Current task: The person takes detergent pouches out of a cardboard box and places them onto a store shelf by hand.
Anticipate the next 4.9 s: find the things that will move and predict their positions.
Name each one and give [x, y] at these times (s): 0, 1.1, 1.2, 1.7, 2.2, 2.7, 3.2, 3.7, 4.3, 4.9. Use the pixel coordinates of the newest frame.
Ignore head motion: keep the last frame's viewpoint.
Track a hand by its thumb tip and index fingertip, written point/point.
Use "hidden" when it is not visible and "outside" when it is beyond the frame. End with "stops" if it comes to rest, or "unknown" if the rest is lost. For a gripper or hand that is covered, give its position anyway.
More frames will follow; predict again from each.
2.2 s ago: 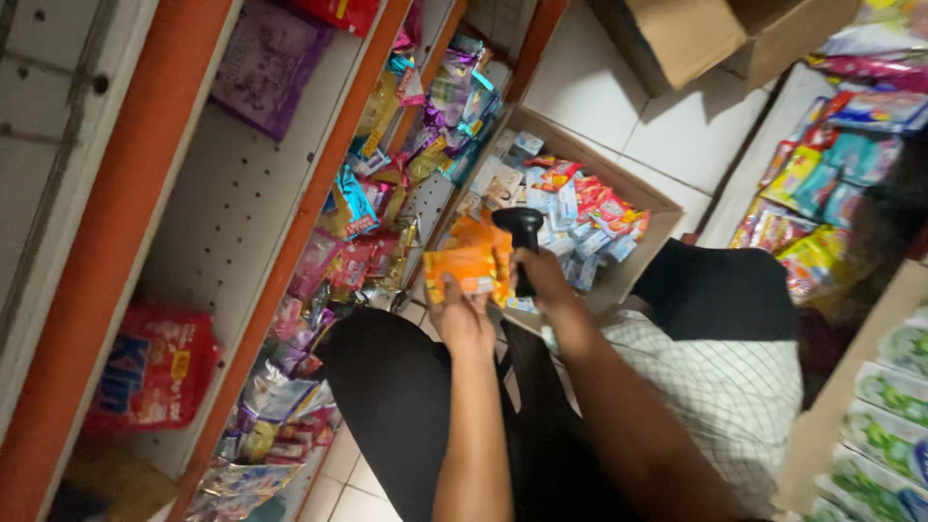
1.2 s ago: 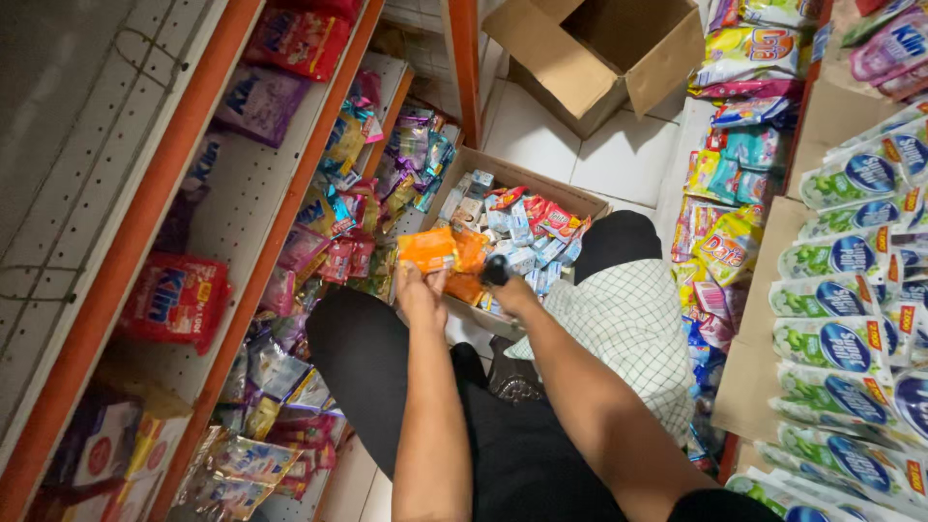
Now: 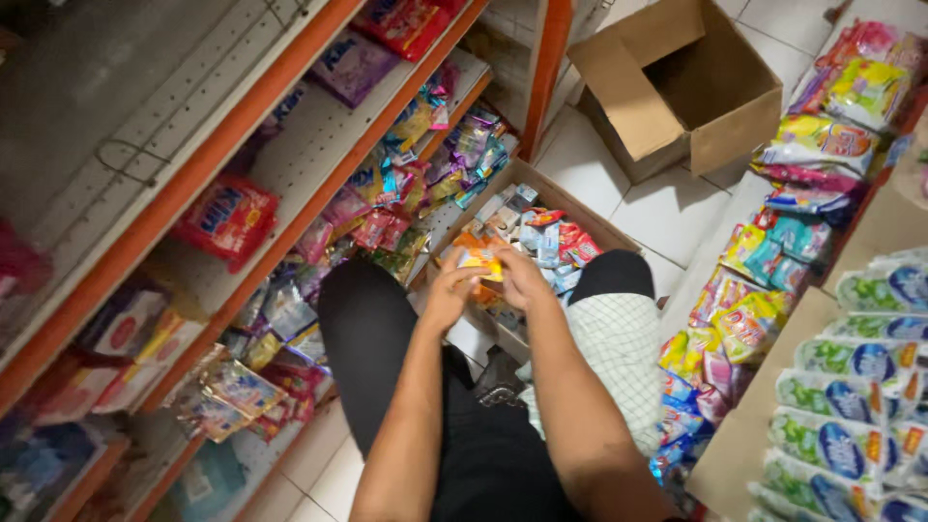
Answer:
orange Jelita packet: [480, 261] hidden hidden hidden outside outside outside outside outside outside
left hand: [477, 280]/[484, 267] outside outside outside outside outside outside outside outside outside
right hand: [503, 248]/[488, 244] outside outside unknown

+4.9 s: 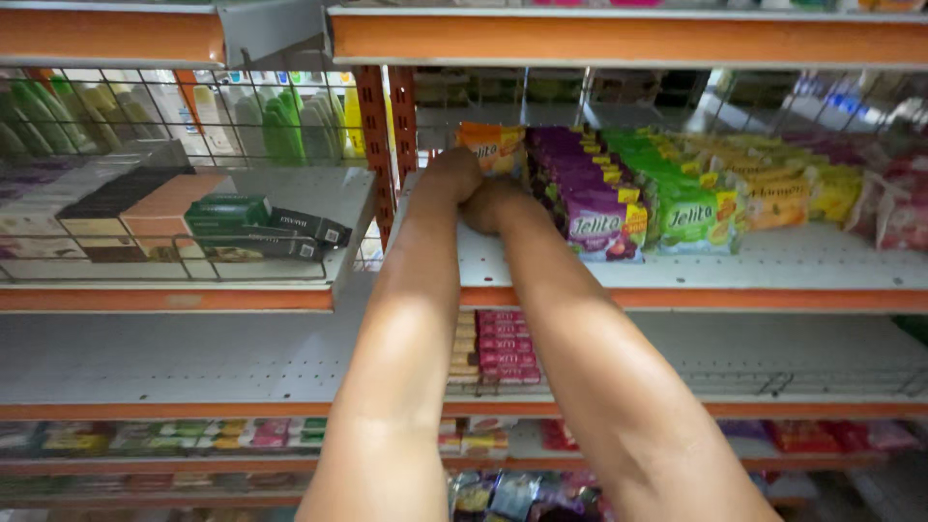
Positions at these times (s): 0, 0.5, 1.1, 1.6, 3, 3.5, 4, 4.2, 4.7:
orange Jelita packet: [489, 149] [560, 163] hidden hidden hidden hidden hidden hidden hidden
left hand: [473, 174]/[466, 173] [556, 321]/[559, 315] outside outside outside outside outside outside outside
right hand: [455, 211]/[465, 202] [673, 468]/[658, 449] outside outside outside outside outside outside outside

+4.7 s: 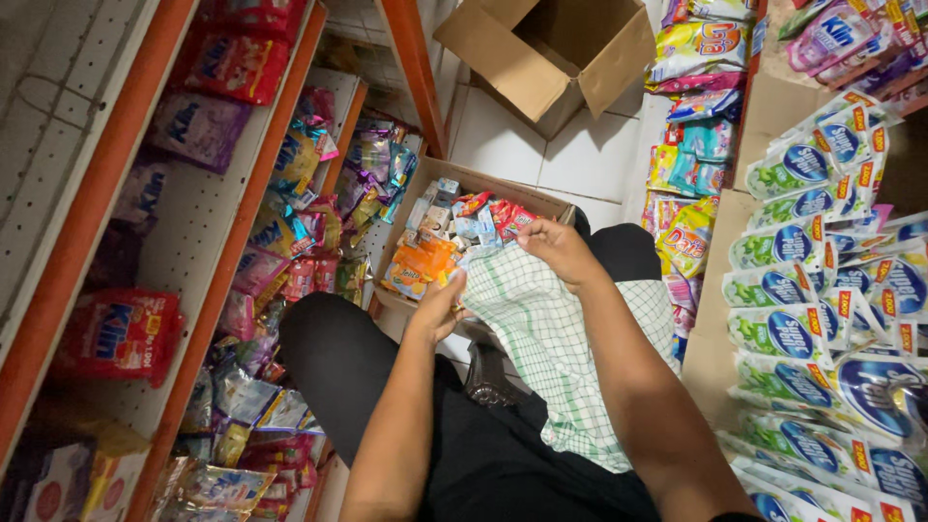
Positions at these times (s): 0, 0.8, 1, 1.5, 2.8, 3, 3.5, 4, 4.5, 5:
orange Jelita packet: [461, 281] [452, 264] [456, 268] [459, 270] [468, 258] [468, 261] [472, 266] [475, 271] [477, 279] [479, 284]
white and green checked cloth: [548, 341] [557, 359] [556, 355] [556, 358] [554, 363] stops
left hand: [460, 273]/[469, 268] [465, 277]/[467, 257] [462, 275]/[465, 255] [471, 277]/[476, 261] [467, 270]/[465, 254] [473, 274]/[474, 260] [482, 282]/[481, 277] [490, 296]/[491, 285] [489, 303]/[490, 294] [490, 308]/[492, 292]
right hand: [520, 241]/[520, 240] [503, 262]/[504, 266] [503, 274]/[494, 254] [506, 264]/[501, 249] [491, 274]/[492, 269] [496, 277]/[496, 272] [491, 274]/[488, 271] stops

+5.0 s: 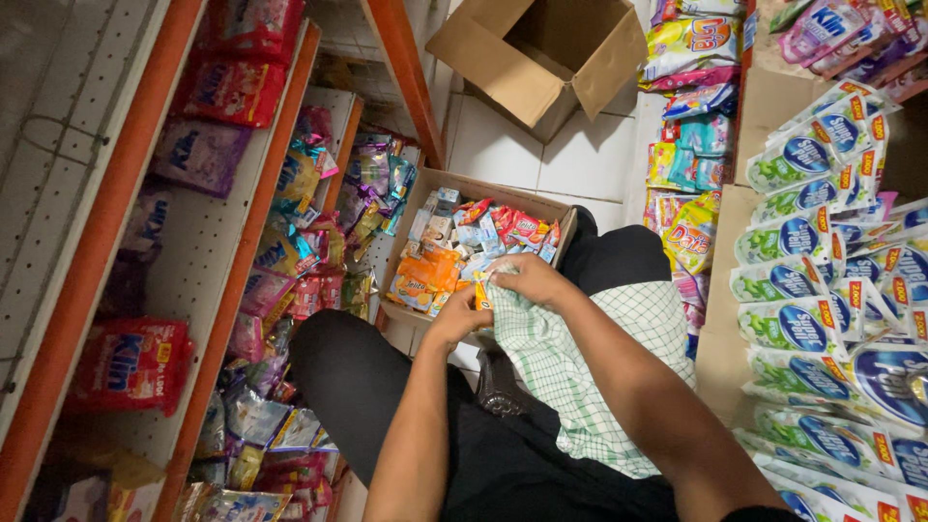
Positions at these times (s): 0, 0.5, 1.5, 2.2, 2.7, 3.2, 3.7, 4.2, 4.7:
left hand: [494, 315]/[495, 300] [496, 317]/[498, 298] [496, 307]/[498, 296] [495, 299]/[495, 293] [485, 284]/[486, 282] [474, 276]/[485, 281] [485, 283]/[490, 283] [489, 290]/[484, 279] [491, 296]/[491, 287]
right hand: [493, 279]/[490, 275] [500, 261]/[516, 247] [505, 269]/[530, 281] [498, 274]/[498, 272] [501, 273]/[507, 276] [499, 277]/[505, 273] [499, 276]/[508, 274] [497, 273]/[511, 274] [490, 284]/[495, 286]

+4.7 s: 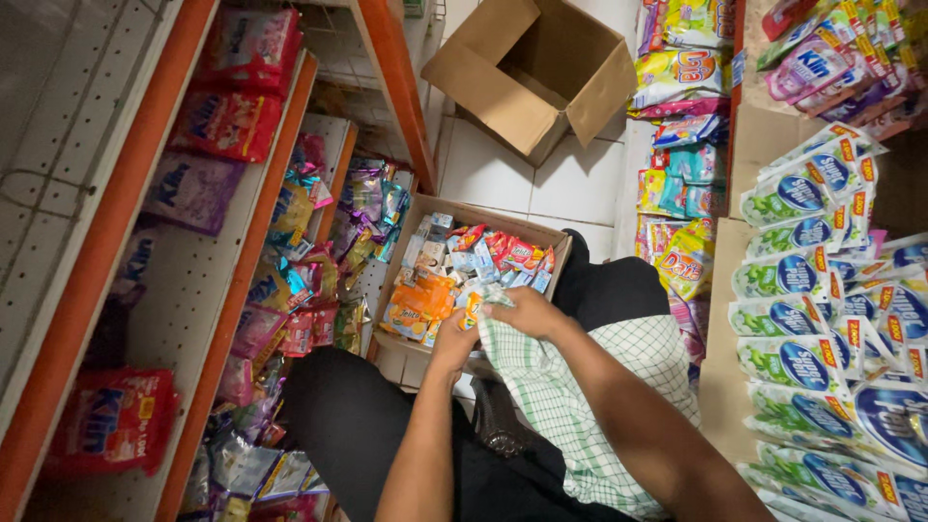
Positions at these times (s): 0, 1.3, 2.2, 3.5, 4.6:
white and green checked cloth: [555, 399] [553, 396] [554, 386] [556, 378] [549, 392]
left hand: [488, 322]/[488, 312] [499, 331]/[503, 323] [497, 328]/[498, 314] [466, 323]/[461, 310] [469, 318]/[471, 308]
right hand: [487, 310]/[492, 311] [483, 286]/[488, 297] [487, 288]/[491, 290] [501, 290]/[492, 291] [483, 298]/[488, 301]

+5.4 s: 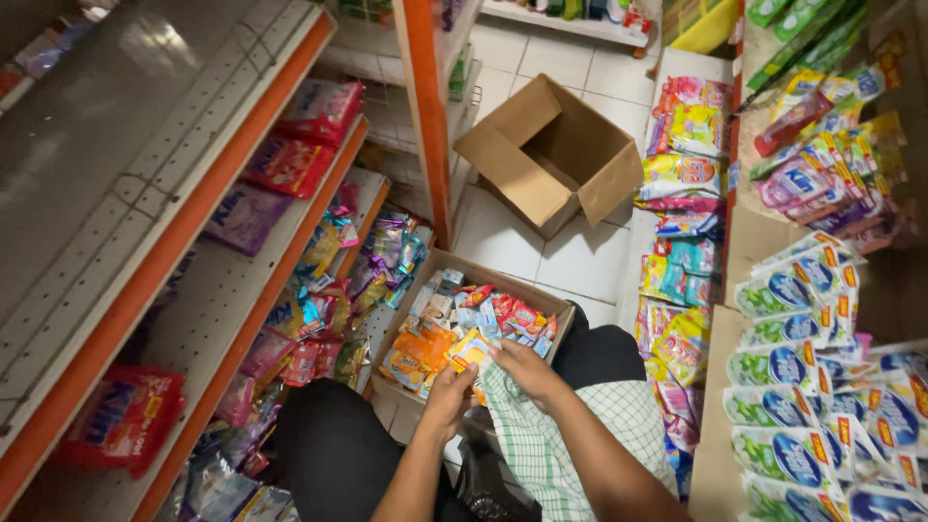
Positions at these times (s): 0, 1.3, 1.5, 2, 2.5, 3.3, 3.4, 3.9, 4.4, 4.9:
orange Jelita packet: [470, 355] [478, 365] [488, 371] [487, 381] [463, 375] [472, 407] [470, 405] [485, 394] [482, 377] [486, 371]
white and green checked cloth: [536, 449] [557, 459] [561, 465] [560, 466] [549, 476] [546, 471] [541, 464] [552, 458] [541, 458] [543, 457]
left hand: [475, 366]/[480, 363] [497, 381]/[493, 362] [502, 387]/[498, 366] [498, 396]/[498, 378] [452, 367]/[449, 359] [471, 370]/[468, 365] [468, 368]/[464, 362] [490, 370]/[486, 352] [492, 378]/[495, 360] [496, 381]/[499, 362]
right hand: [491, 352]/[481, 350] [496, 352]/[505, 355] [497, 350]/[501, 356] [490, 364]/[498, 360] [487, 360]/[498, 357] [491, 342]/[497, 345] [503, 330]/[488, 340] [491, 356]/[499, 352] [496, 352]/[512, 339] [494, 343]/[505, 359]

